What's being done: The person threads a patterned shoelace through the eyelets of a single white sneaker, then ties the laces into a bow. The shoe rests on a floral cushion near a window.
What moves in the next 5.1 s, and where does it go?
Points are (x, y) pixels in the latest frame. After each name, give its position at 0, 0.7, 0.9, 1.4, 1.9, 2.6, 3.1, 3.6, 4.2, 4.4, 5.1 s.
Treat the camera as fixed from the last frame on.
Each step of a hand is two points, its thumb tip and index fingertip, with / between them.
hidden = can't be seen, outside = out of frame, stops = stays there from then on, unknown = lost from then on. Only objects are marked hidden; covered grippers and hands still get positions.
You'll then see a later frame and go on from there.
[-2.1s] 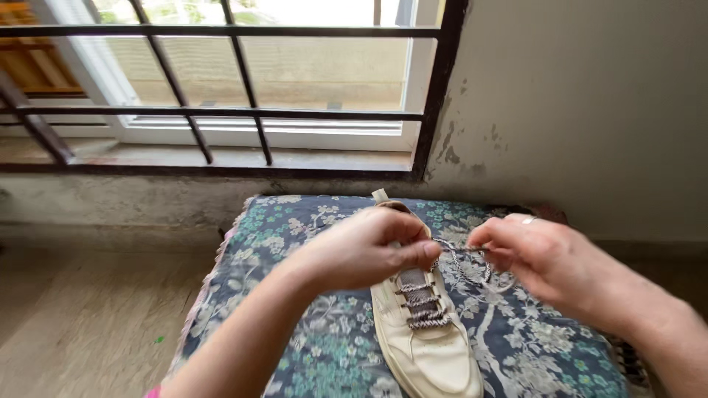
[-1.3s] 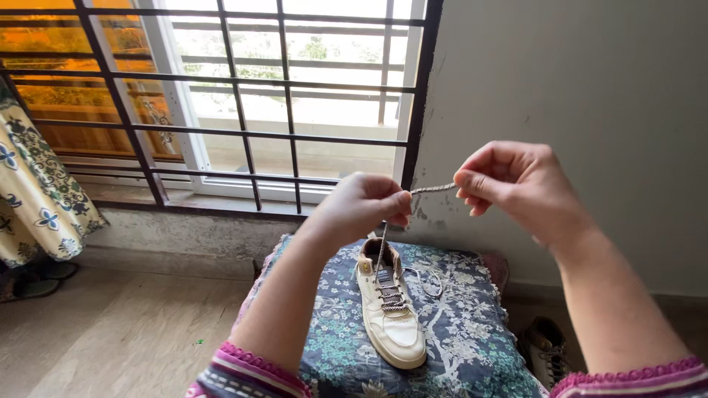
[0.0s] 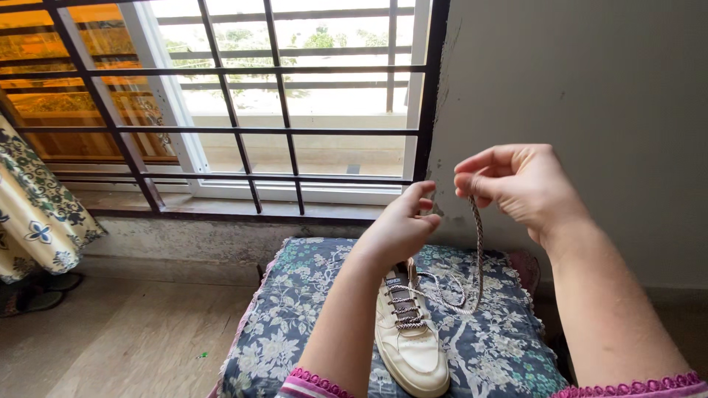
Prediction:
black and white patterned shoelace: (442, 296) (433, 327) (438, 321) (435, 314) (427, 301) (429, 291) (429, 289) (429, 289) (429, 292) (431, 292) (432, 287)
white sneaker: (407, 321) (424, 332) (429, 329) (432, 319) (428, 311) (430, 309) (429, 321) (430, 321) (428, 326) (432, 329) (413, 323)
left hand: (439, 221)/(435, 190) (431, 279)/(418, 279) (437, 274)/(414, 284) (442, 259)/(414, 272) (423, 240)/(416, 259) (427, 228)/(426, 240) (427, 225)/(427, 241) (422, 225)/(423, 237) (431, 219)/(429, 240) (423, 221)/(432, 238) (420, 217)/(431, 237)
right hand: (463, 180)/(458, 172) (444, 282)/(447, 277) (442, 279)/(443, 276) (445, 282)/(442, 271) (448, 265)/(443, 255) (447, 258)/(472, 254) (448, 258)/(472, 252) (448, 255)/(471, 253) (445, 246)/(463, 227) (443, 244)/(458, 223) (441, 211)/(440, 215)

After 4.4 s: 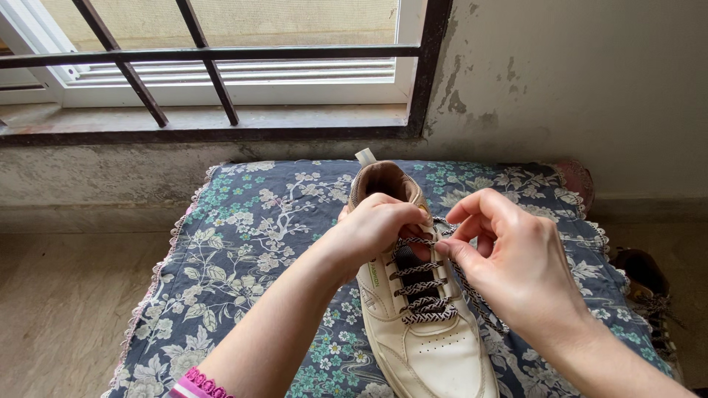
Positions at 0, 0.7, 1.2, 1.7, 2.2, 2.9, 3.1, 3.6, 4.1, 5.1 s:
black and white patterned shoelace: (427, 284) (429, 281) (434, 264) (421, 272) (432, 271) (425, 268) (419, 272) (424, 271) stops
left hand: (421, 216)/(430, 233) (418, 213)/(429, 232) (423, 212)/(424, 229) (424, 202)/(411, 226) (419, 209)/(416, 224) (411, 205)/(407, 225) (411, 207)/(407, 226) stops
right hand: (439, 238)/(455, 218) (438, 207)/(438, 210) (528, 148)/(527, 154) (432, 240)/(448, 240) (456, 199)/(456, 204) (486, 180)/(477, 202) (426, 227)/(436, 237) (439, 204)/(438, 209) (492, 166)/(487, 168) (439, 196)/(436, 202)

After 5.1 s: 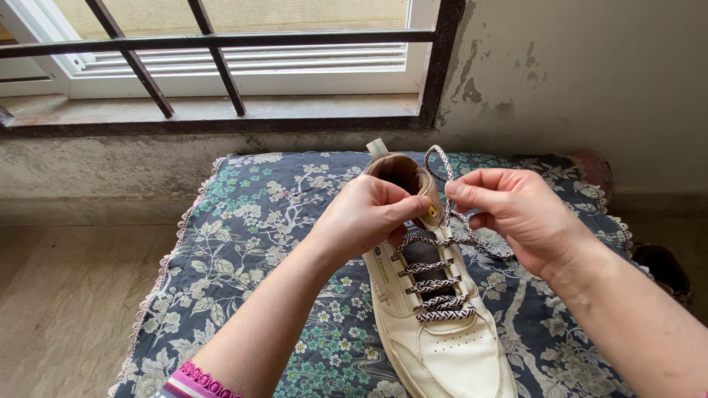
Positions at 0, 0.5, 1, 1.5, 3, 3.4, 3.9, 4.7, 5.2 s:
black and white patterned shoelace: (442, 263) (444, 262) (436, 266) (433, 268) (433, 230) (428, 233) (426, 278) (425, 291) (424, 310)
left hand: (427, 201)/(420, 218) (425, 202)/(419, 219) (426, 204)/(418, 221) (427, 209)/(420, 226) (348, 131)/(363, 202) (344, 217)/(341, 250) (417, 239)/(422, 226) (401, 238)/(397, 213) (403, 222)/(401, 213)
right hand: (454, 186)/(450, 193) (467, 161)/(457, 169) (432, 224)/(440, 232) (439, 203)/(436, 209) (549, 177)/(536, 172) (567, 151)/(554, 139) (437, 201)/(444, 173) (425, 245)/(424, 239) (420, 269)/(428, 270)

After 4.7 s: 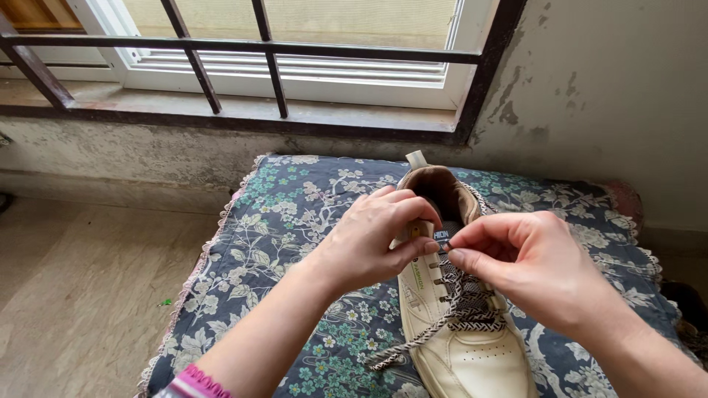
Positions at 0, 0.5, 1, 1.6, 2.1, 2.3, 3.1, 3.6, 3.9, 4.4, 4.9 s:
black and white patterned shoelace: (456, 303) (454, 323) (451, 327) (444, 324) (431, 330) (436, 326) (421, 333) (430, 312) (429, 311) (449, 303) (457, 296)
white sneaker: (460, 292) (459, 298) (458, 300) (455, 302) (452, 302) (454, 301) (448, 303) (452, 298) (452, 301) (462, 301) (464, 298)
left hand: (438, 249)/(434, 224) (438, 233)/(435, 224) (442, 232)/(440, 220) (440, 226)/(440, 218) (440, 227)/(438, 219) (440, 226)/(438, 219) (441, 228)/(441, 221) (442, 229)/(440, 222) (435, 236)/(441, 226) (434, 229)/(445, 228) (445, 226)/(444, 226)
right hand: (459, 258)/(457, 252) (452, 281)/(460, 283) (445, 279)/(460, 286) (432, 265)/(448, 275) (422, 259)/(447, 276) (445, 278)/(455, 279) (431, 285)/(454, 283) (434, 270)/(448, 272) (414, 263)/(435, 246) (421, 243)/(429, 250) (458, 212)/(454, 216)

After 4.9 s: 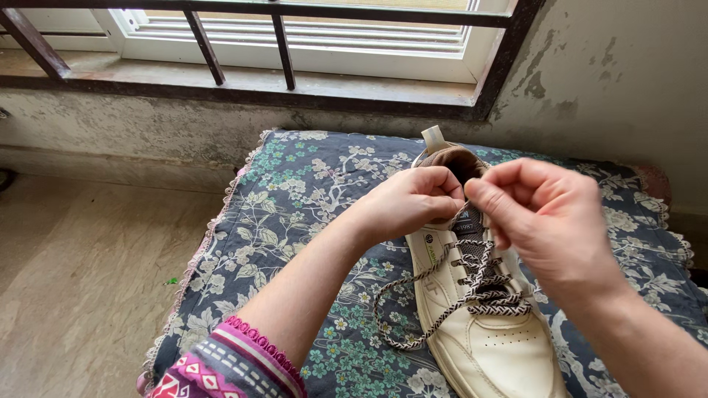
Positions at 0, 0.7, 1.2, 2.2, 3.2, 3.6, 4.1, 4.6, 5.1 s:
black and white patterned shoelace: (476, 276) (484, 261) (473, 272) (490, 255) (477, 265) (484, 258) (486, 259) (482, 258) (478, 255)
left hand: (462, 205)/(460, 207) (442, 219)/(442, 193) (442, 219)/(445, 194) (441, 224)/(443, 202) (443, 211)/(445, 204) (444, 210)/(446, 204) (446, 212)/(448, 204) (447, 211)/(446, 203) (434, 185)/(443, 176)
right hand: (478, 189)/(473, 193) (632, 118)/(632, 130) (461, 234)/(468, 208) (616, 141)/(627, 149) (493, 198)/(493, 195) (540, 176)/(547, 174) (576, 152)/(578, 153) (519, 175)/(511, 160) (512, 191)/(478, 171)

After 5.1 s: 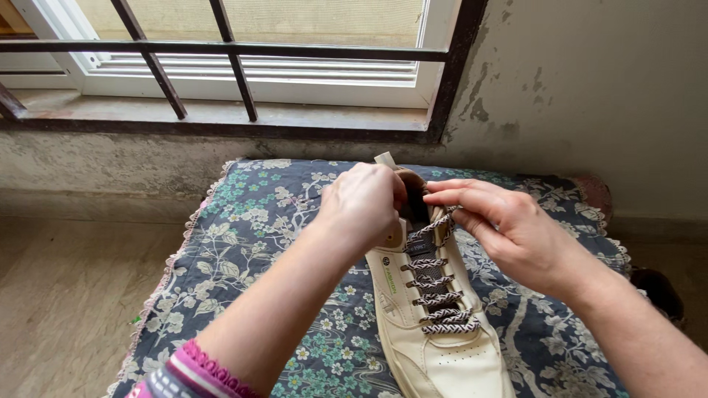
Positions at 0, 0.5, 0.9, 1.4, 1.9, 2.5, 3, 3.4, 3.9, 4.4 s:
black and white patterned shoelace: (431, 276) (431, 276) (431, 276) (425, 267) (423, 265) (439, 231) (441, 240) (437, 253) (433, 256) (431, 256)
left hand: (393, 210)/(401, 200) (404, 217)/(402, 213) (421, 189)/(419, 195) (443, 209)/(416, 218) (433, 211)/(428, 222) (436, 213)/(428, 223) (434, 212)/(427, 222) (434, 214)/(430, 223) (430, 211)/(425, 222) (428, 211)/(422, 223)
right hand: (458, 215)/(428, 197) (459, 236)/(431, 195) (458, 244)/(436, 190) (465, 249)/(462, 230) (451, 255)/(439, 245) (562, 176)/(540, 161) (625, 173)/(595, 156) (670, 180)/(659, 161) (617, 192)/(602, 187) (616, 193)/(605, 190)

